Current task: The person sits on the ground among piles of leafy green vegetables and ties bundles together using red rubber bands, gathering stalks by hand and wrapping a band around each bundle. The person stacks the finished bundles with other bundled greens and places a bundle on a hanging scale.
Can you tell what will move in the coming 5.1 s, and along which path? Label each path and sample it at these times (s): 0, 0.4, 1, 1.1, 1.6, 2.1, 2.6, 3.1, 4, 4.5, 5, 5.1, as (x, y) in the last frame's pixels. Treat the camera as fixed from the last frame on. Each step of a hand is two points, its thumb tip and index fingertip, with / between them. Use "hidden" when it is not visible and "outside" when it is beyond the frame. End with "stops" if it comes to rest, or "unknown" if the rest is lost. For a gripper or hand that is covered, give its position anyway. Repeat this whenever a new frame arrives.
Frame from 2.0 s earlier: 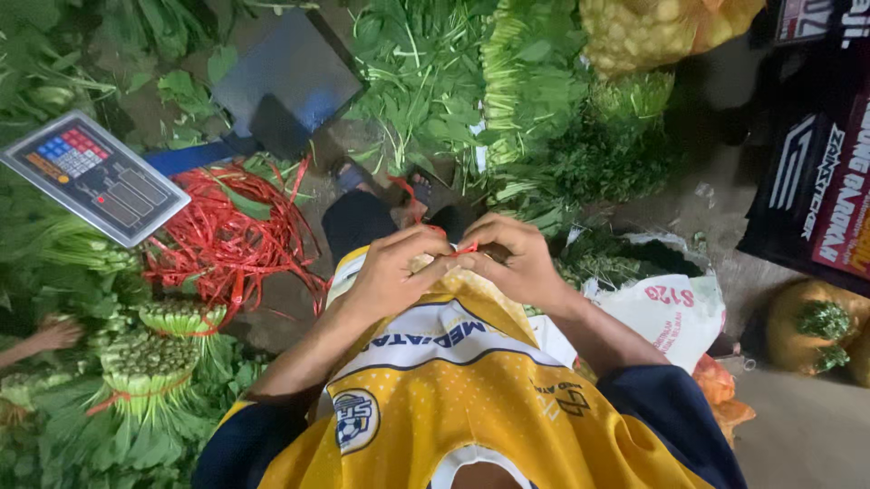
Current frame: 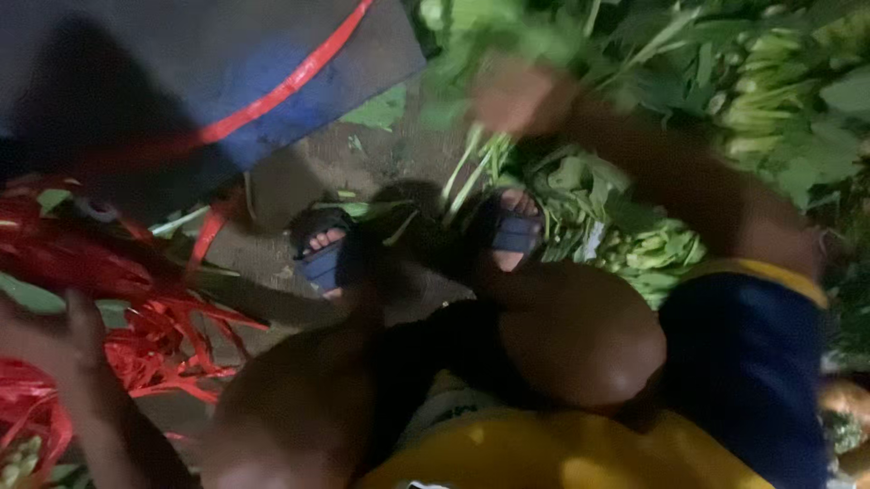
bunch of leafy greens with pale stalks: hidden hidden hidden hidden (575, 376) (592, 405) (586, 263) (585, 263) (583, 237) (598, 249) (599, 264) (593, 269)
clump of loose green leaves: (496, 54) (514, 104) (539, 175) (540, 238) stops
left hand: (96, 258)/outside (182, 242)/(153, 210) (449, 216)/(471, 203) (449, 210)/(472, 196) (560, 226)/(575, 221) (594, 301)/(611, 290) (584, 304)/(573, 299) (577, 306)/(576, 299) (575, 261)/(568, 256) (580, 281)/(585, 268) (576, 288)/(579, 272) (577, 295)/(586, 276)

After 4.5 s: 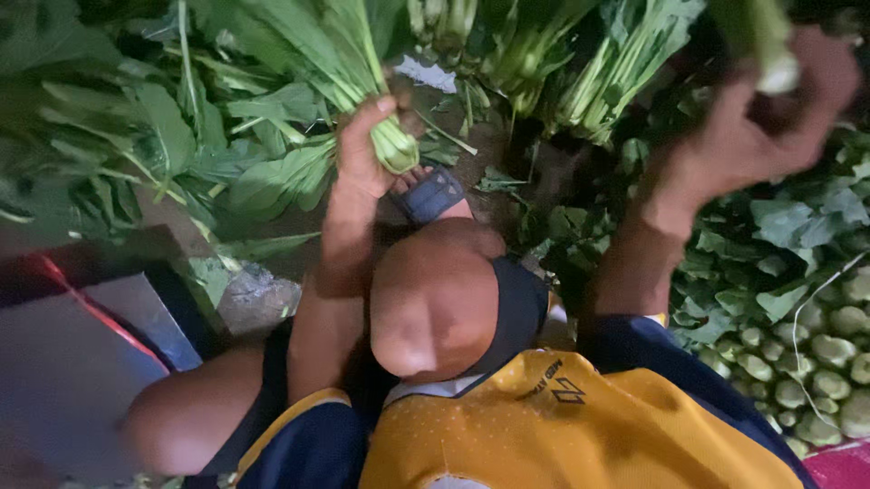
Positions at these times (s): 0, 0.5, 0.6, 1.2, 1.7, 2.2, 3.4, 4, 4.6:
bunch of leafy greens with pale stalks: (347, 68) (360, 77) (369, 86) (359, 81) (376, 77) (325, 79) (321, 51) (324, 64) outside
left hand: (385, 105)/(390, 79) (391, 114)/(409, 78) (391, 122)/(409, 74) (385, 106)/(397, 96) (400, 109)/(409, 90) (349, 117)/(367, 85) (348, 77)/(347, 46) (336, 87)/(361, 72) outside
right hand: (763, 57)/(795, 53) (436, 152)/(439, 124) (434, 148)/(437, 122) (579, 44)/(572, 41) (428, 144)/(420, 116) (512, 37)/(532, 20) (470, 171)/(457, 149) (379, 135)/(368, 94) (346, 71)/(339, 53)

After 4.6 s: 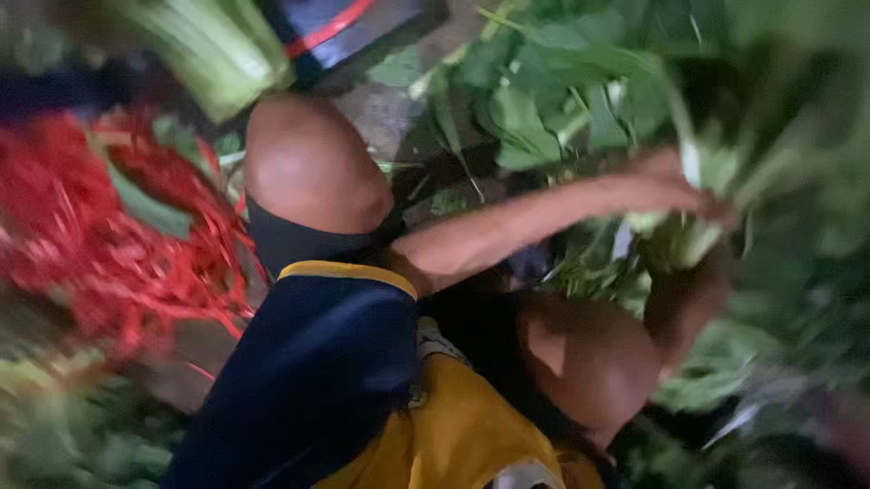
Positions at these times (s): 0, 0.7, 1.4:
bunch of leafy greens with pale stalks: (720, 163) (516, 11) (473, 82)
left hand: (729, 218)/(718, 208) (546, 103)/(535, 30) (459, 73)/(420, 25)
right hand: (627, 240)/(634, 228) (534, 26)/(525, 44) (477, 92)/(462, 96)

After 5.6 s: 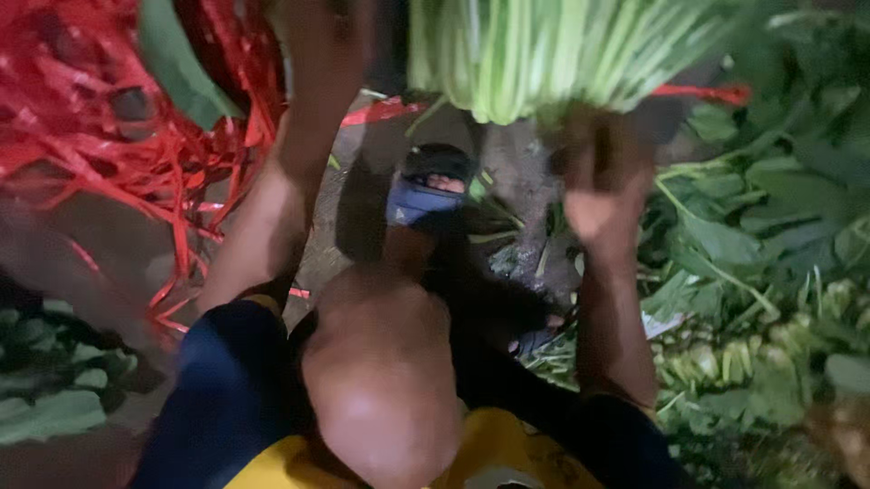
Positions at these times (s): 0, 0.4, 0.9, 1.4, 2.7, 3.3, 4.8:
red plastic tie strip: (666, 91) (666, 91) (678, 100) (672, 114) stops
bunch of leafy greens with pale stalks: (612, 48) (627, 45) (627, 80) (627, 80) (613, 67) (621, 74) (635, 77)
left hand: outside (432, 83)/(417, 71) (376, 18)/(384, 6) (384, 65)/(379, 41) (532, 63)/outside (481, 61)/outside (599, 77)/(639, 34)
right hand: (567, 133)/(575, 119) (510, 96)/(553, 63) (682, 119)/(688, 111) (595, 129)/(603, 131) (510, 116)/(520, 100) (523, 129)/(572, 81) (613, 123)/(636, 97)

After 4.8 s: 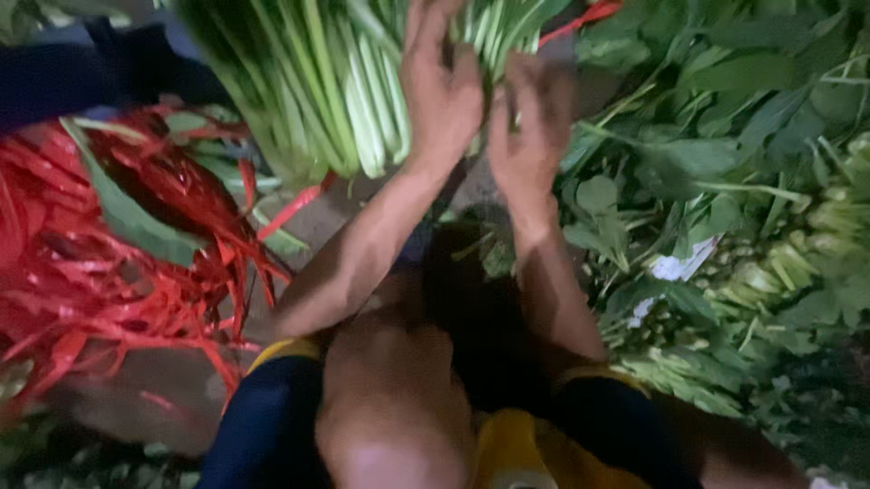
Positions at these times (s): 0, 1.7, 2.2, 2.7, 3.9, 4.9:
bunch of leafy greens with pale stalks: (489, 41) hidden (463, 80) (474, 125) stops
bunch of leafy greens with pale stalks: hidden hidden hidden hidden (770, 231) (762, 144)
right hand: (506, 86)/(511, 54) (579, 90)/(579, 81) (492, 108)/(496, 92) (760, 358)/(761, 353) (734, 257)/(783, 240) (824, 436)/(856, 435)

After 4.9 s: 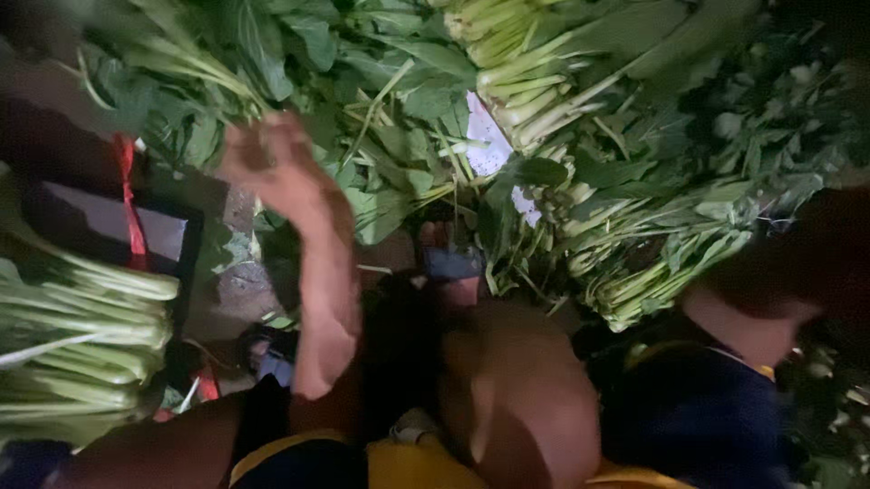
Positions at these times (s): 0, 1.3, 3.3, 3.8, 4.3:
bunch of leafy greens with pale stalks: (217, 75) (343, 126) (353, 138) (346, 148) (361, 142)
left hand: (288, 106)/(262, 101) (392, 172)/(397, 140) (377, 181)/(414, 148) (372, 184)/(385, 147) (403, 175)/(404, 145)
right hand: (689, 149)/(704, 118) (534, 57)/(543, 29) (426, 207)/(407, 200) (553, 102)/(548, 81) (707, 184)/(768, 147)

